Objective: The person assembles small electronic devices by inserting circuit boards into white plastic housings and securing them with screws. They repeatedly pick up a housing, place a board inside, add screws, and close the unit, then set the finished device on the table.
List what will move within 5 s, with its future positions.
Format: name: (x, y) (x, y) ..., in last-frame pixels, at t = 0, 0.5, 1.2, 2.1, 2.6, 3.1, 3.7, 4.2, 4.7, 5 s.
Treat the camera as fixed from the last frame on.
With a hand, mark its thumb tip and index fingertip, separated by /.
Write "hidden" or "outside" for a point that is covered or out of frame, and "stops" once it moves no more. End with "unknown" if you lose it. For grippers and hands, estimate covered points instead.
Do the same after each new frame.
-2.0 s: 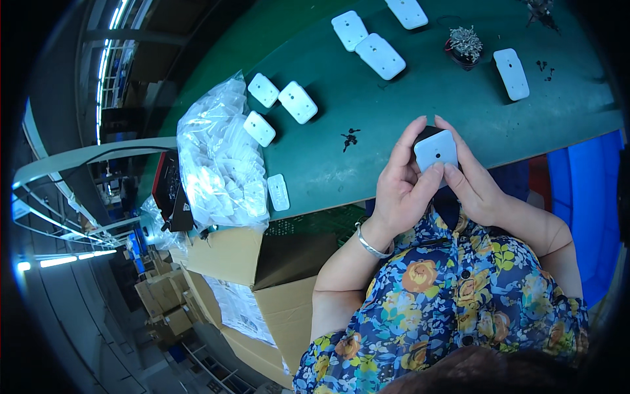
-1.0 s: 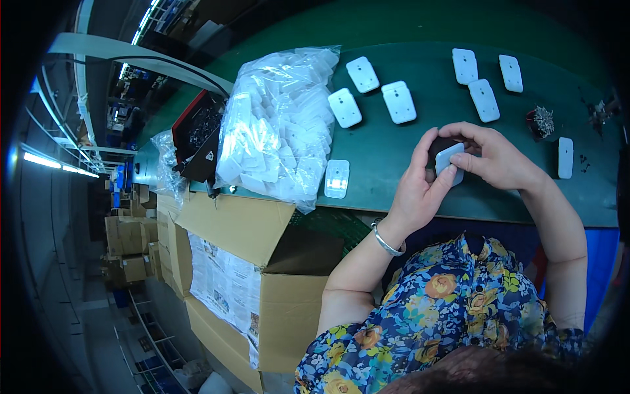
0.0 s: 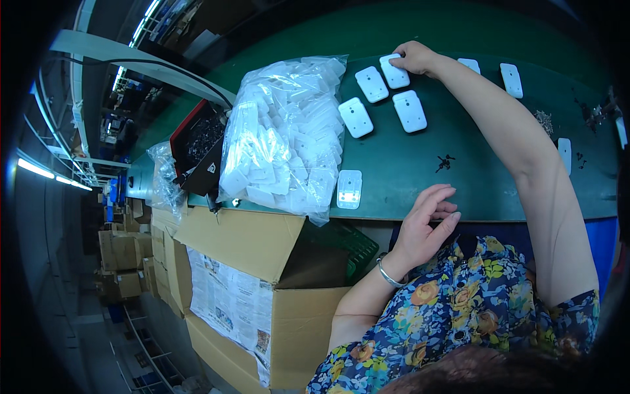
black device with white cover: (395, 71) (386, 84) stops
white plastic cover: (476, 115) (476, 115) (486, 150) (508, 185) (490, 198) (483, 190) (485, 192) (451, 204) (439, 207) (437, 203)
black housing with circuit board: hidden hidden (481, 159) (491, 176) (483, 168) stops
small black plastic button: hidden hidden hidden (500, 183) (492, 205) (483, 209) hidden hidden hidden hidden
left hand: (455, 218)/(454, 190) (475, 185)/(472, 154) (480, 195)/(474, 152) (474, 203)/(480, 165) (480, 215)/(477, 183) (481, 203)/(478, 181) (476, 203)/(479, 191) (438, 204)/(447, 194) (425, 202)/(432, 191) (424, 202)/(430, 189)
right hand: (389, 62)/(392, 58) (490, 92)/(488, 71) (479, 162)/(477, 132) (512, 182)/(496, 172) (499, 197)/(485, 187) (498, 190)/(480, 190) (560, 178)/(557, 163) (567, 169)/(570, 159) (433, 159)/(427, 151) (437, 152)/(439, 149)

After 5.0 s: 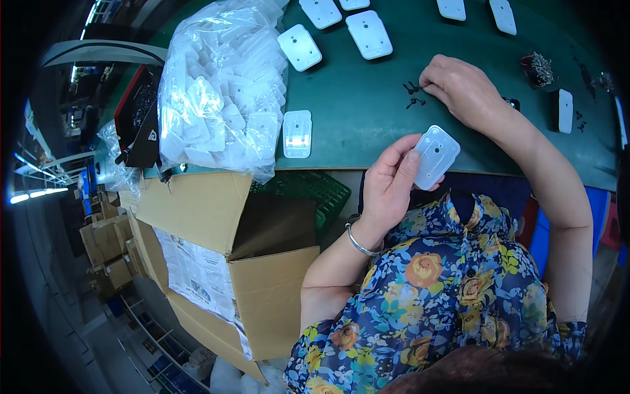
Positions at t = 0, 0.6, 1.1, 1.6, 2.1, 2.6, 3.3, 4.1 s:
white plastic cover: (433, 158) (435, 149) (458, 150) (467, 159) (468, 159) (471, 154) (464, 157) (517, 151)
small black plastic button: hidden (464, 120) (474, 150) (476, 157) (478, 157) (477, 153) (472, 158) (523, 148)
left hand: (414, 154)/(421, 136) (427, 157)/(422, 129) (455, 158)/(449, 127) (462, 172)/(459, 139) (462, 174)/(460, 141) (469, 170)/(466, 138) (463, 161)/(463, 142) (491, 169)/(483, 113)
right hand: (429, 87)/(431, 83) (467, 113)/(460, 109) (481, 154)/(479, 142) (482, 160)/(487, 152) (486, 159)/(493, 156) (481, 157)/(493, 160) (479, 165)/(490, 158) (547, 132)/(529, 109)

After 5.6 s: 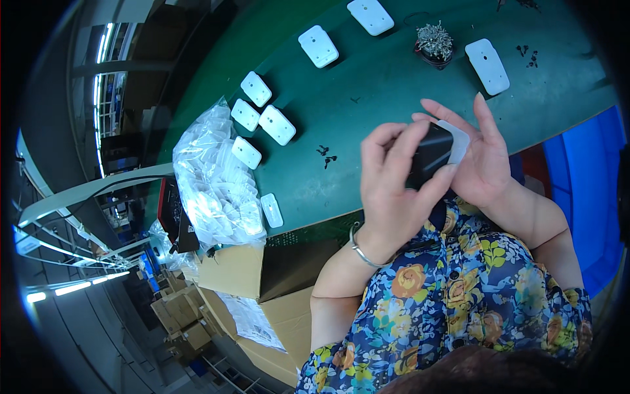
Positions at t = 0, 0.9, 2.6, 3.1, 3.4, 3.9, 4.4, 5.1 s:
white plastic cover: (454, 144) (415, 157) (289, 56) (276, 75) stops
black housing with circuit board: (429, 155) (400, 152) (309, 50) hidden hidden hidden hidden hidden
white plastic cover: (318, 46) (318, 46) (318, 46) (330, 30) (350, 47) (422, 162) (446, 142) (462, 152)
black housing with circuit board: hidden hidden hidden hidden hidden (420, 157) (418, 135) (399, 142)
small black plastic button: hidden hidden hidden hidden hidden hidden (440, 133) (463, 145)
left hand: (440, 167)/(419, 123) (416, 168)/(394, 123) (384, 192)/(367, 162) (404, 194)/(396, 166) (414, 188)/(407, 158) (423, 163)/(404, 125) (421, 143)/(403, 112) (391, 139)/(381, 120)
right hand: (481, 95)/(427, 104) (445, 149)/(422, 109) (297, 39)/(297, 23) (353, 34)/(321, 9) (381, 55)/(345, 23) (439, 165)/(419, 109) (461, 102)/(419, 99) (475, 121)/(444, 117)

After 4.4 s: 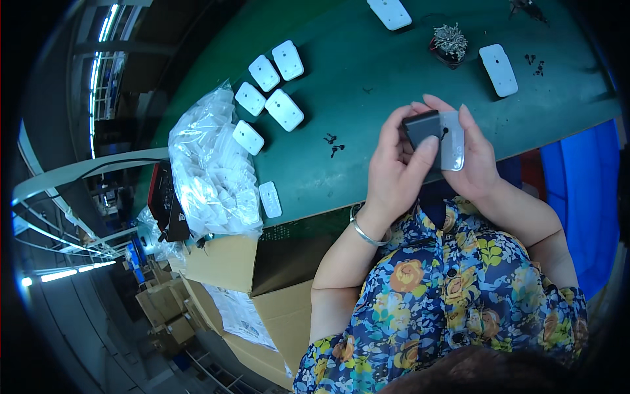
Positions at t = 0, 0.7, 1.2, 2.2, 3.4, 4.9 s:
white plastic cover: (451, 141) (467, 151) (456, 156) (455, 163) (382, 198) (399, 181)
black housing with circuit board: (423, 133) (403, 139) (381, 134) stops
small black plastic button: (444, 133) (466, 146) (454, 150) hidden hidden hidden
left hand: (425, 141)/(410, 109) (395, 135)/(386, 117) (445, 172)/(437, 134) (447, 173)/(446, 140) (393, 199)/(390, 170) (413, 186)/(404, 159)
right hand: (466, 105)/(425, 99) (479, 123)/(449, 118) (470, 126)/(440, 119) (543, 82)/(546, 78) (357, 133)/(360, 125) (429, 180)/(428, 172)

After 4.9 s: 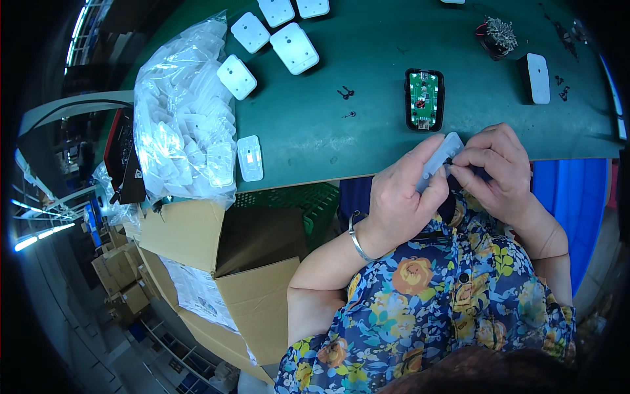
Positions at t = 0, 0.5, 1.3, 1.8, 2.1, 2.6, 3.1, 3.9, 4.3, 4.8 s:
white plastic cover: (438, 162) (438, 163) (454, 161) (502, 141) (508, 122) (515, 110) (549, 123) (529, 122) (517, 121) (481, 125)
black housing with circuit board: (424, 99) (424, 99) (424, 99) (424, 99) (426, 102) (446, 97) (446, 90) (492, 121) (467, 118) (452, 107)
small black plastic button: (449, 161) (448, 162) (455, 161) (482, 138) (486, 119) (486, 106) (519, 117) hidden hidden hidden
left hand: (441, 171)/(437, 137) (441, 175)/(441, 138) (444, 168)/(444, 131) (453, 162)/(444, 119) (427, 127)/(394, 82) (445, 117)/(429, 80) (422, 98)/(419, 76) (480, 151)/(483, 103) (459, 145)/(438, 81) (448, 134)/(430, 82)
right hand: (458, 167)/(466, 158) (460, 165)/(466, 160) (489, 157)/(460, 123) (508, 110)/(453, 88) (507, 96)/(461, 78) (504, 85)/(465, 67) (540, 98)/(496, 74) (513, 100)/(462, 75) (500, 112)/(459, 82) (459, 136)/(450, 84)

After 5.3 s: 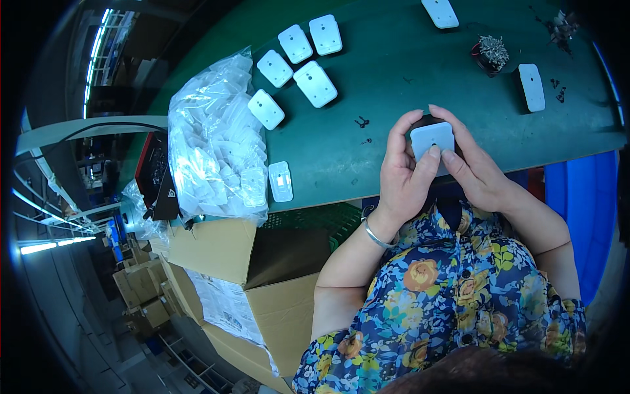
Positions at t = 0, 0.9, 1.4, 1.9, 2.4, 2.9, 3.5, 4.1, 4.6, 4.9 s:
white plastic cover: (432, 148) (415, 126) (372, 64) (379, 59) stops
black housing with circuit board: (426, 131) (415, 109) (379, 58) hidden hidden hidden hidden hidden hidden hidden
white plastic cover: (440, 12) (440, 12) (440, 12) outside (479, 58) (494, 136) (587, 109) (594, 107) (484, 153) (462, 162)
black housing with circuit board: hidden hidden hidden hidden (457, 61) (469, 141) (477, 144) (451, 133) (448, 123) (429, 115)
small black plastic button: hidden hidden hidden hidden hidden (478, 130) (582, 102) hidden hidden hidden
left hand: (434, 152)/(417, 111) (421, 144)/(390, 102) (428, 173)/(416, 137) (442, 187)/(442, 160) (455, 180)/(441, 141) (475, 169)/(470, 111) (474, 173)/(466, 113) (446, 151)/(441, 103) (438, 132)/(437, 99) (415, 126)/(408, 101)
right hand: (447, 152)/(434, 110) (432, 112)/(413, 83) (369, 56)/(371, 35) outside (469, 64)/(452, 37) (495, 123)/(468, 111) (593, 102)/(576, 82) (600, 102)/(593, 86) (490, 133)/(462, 122) (475, 143)/(462, 131)

